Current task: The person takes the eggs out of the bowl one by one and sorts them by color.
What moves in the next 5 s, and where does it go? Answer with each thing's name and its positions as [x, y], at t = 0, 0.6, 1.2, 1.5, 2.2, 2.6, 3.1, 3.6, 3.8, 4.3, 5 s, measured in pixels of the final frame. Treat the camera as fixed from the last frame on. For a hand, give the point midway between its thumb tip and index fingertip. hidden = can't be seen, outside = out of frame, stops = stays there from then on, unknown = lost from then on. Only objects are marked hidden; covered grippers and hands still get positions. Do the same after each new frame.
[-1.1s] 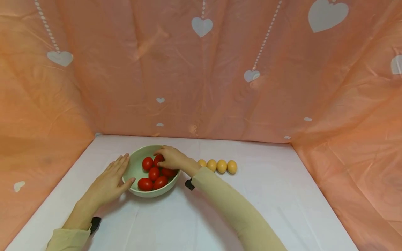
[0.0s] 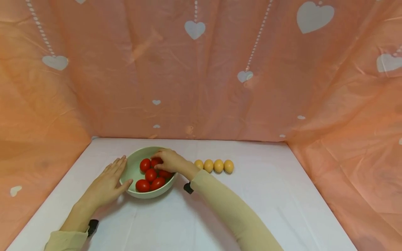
red egg: [156, 162] [163, 155] [180, 155] [188, 163] [199, 181] [200, 185] [200, 185] [195, 186] stops
right hand: [150, 163] [157, 154] [174, 156] [183, 163] [193, 182] [194, 186] [194, 186] [193, 179] [187, 170] [165, 165] [160, 172]

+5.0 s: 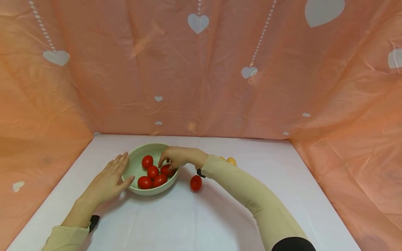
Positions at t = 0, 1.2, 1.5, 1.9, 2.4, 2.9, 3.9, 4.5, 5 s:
red egg: [168, 170] [165, 166] [166, 163] [170, 161] [190, 159] [207, 167] [210, 184] stops
right hand: [162, 170] [160, 168] [160, 164] [165, 162] [185, 158] [202, 165] [204, 182] [204, 181] [202, 171]

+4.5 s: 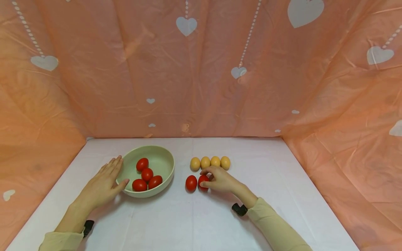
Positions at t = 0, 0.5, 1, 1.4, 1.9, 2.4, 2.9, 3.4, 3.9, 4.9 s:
red egg: [147, 174] [147, 174] [147, 174] [147, 174] [147, 174] [146, 174] [146, 174] [144, 170] [152, 161] [196, 158]
right hand: [198, 181] [196, 171] [168, 165] [149, 167] [141, 171] [140, 174] [140, 175] [139, 170] [147, 162] [192, 159]

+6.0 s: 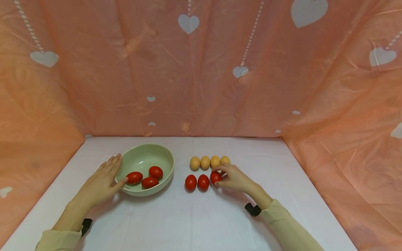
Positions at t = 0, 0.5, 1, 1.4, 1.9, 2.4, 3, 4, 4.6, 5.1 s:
red egg: [156, 172] [156, 172] [156, 172] [156, 172] [156, 172] [156, 172] [154, 173] [153, 171] [158, 164] [175, 159]
right hand: [211, 179] [211, 182] [211, 180] [205, 167] [175, 159] [154, 162] [149, 171] [148, 173] [153, 165] [170, 159]

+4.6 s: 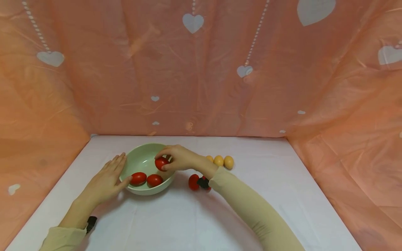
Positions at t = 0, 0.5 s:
red egg: [161, 164] [178, 159]
right hand: [156, 164] [174, 159]

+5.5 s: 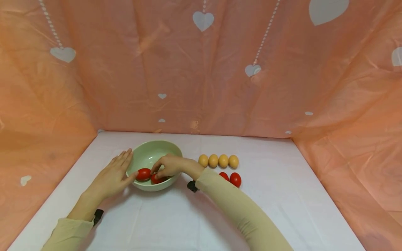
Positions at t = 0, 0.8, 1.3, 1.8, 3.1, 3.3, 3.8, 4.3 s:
red egg: [158, 178] [157, 176] [161, 167] [178, 154] [245, 161] [248, 165] [248, 178] [248, 179]
right hand: [151, 176] [150, 174] [155, 164] [174, 150] [243, 156] [246, 161] [244, 173] [244, 174]

